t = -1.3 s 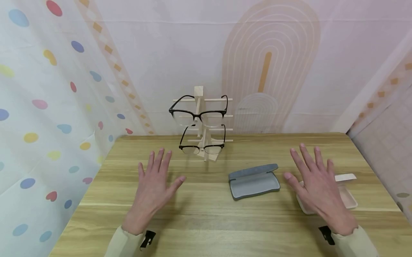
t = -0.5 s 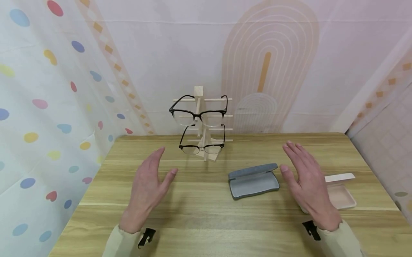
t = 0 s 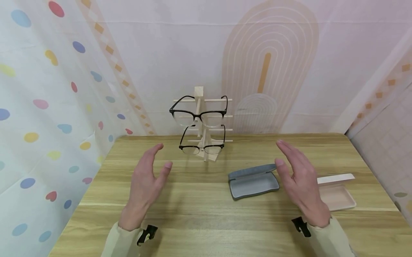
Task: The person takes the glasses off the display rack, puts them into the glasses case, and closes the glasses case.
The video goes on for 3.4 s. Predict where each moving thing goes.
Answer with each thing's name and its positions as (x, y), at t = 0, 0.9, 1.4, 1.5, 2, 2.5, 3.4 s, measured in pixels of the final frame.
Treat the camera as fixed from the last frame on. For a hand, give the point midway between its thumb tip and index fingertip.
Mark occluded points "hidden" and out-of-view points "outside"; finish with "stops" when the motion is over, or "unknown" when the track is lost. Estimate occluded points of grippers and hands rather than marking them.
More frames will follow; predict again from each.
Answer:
left hand: (158, 152) (153, 142) (151, 131) (151, 128) (152, 118) (154, 109) (163, 108)
right hand: (266, 150) (256, 138) (245, 132) (243, 131) (234, 125) (226, 113) (219, 106)

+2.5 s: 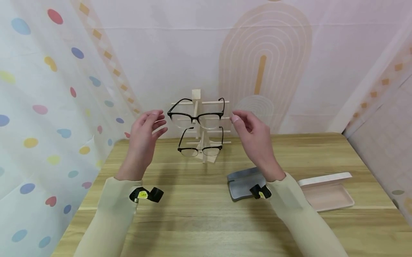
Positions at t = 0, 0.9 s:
left hand: (152, 112) (161, 110)
right hand: (223, 115) (216, 108)

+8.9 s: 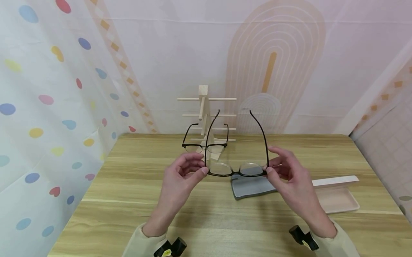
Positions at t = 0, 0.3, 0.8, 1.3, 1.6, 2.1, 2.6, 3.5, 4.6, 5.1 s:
right hand: (258, 159) (257, 163) (255, 168) (254, 171) (253, 172) (253, 172) stops

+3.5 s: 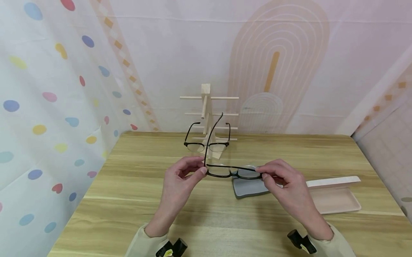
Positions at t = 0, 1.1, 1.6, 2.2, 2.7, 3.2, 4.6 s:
black-framed glasses: (234, 173) (235, 175) (237, 174) (237, 175) (237, 176) (238, 176) (243, 177)
left hand: (196, 164) (200, 166) (201, 168) (201, 169) (202, 170) (203, 171) (206, 175)

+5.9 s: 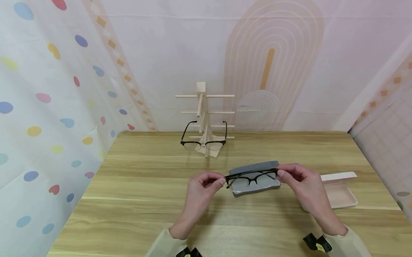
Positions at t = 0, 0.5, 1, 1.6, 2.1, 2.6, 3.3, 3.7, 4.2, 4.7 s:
right hand: (266, 170) (268, 169) (267, 170) (266, 171) (266, 171) (265, 173) (266, 177) (267, 178) (264, 179) (262, 180)

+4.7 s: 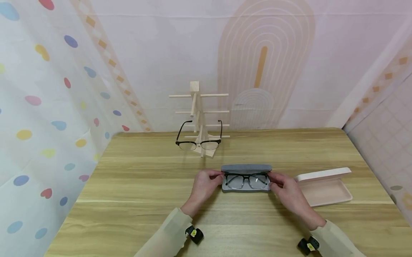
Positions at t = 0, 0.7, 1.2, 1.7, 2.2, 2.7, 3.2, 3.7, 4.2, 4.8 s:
left hand: (214, 175) (209, 171) (213, 166) (215, 164) (216, 167) (216, 171) (216, 173) (216, 175) (216, 177) (208, 171)
right hand: (258, 178) (264, 173) (261, 163) (256, 164) (255, 167) (255, 170) (254, 173) (254, 177) (253, 179) (254, 174)

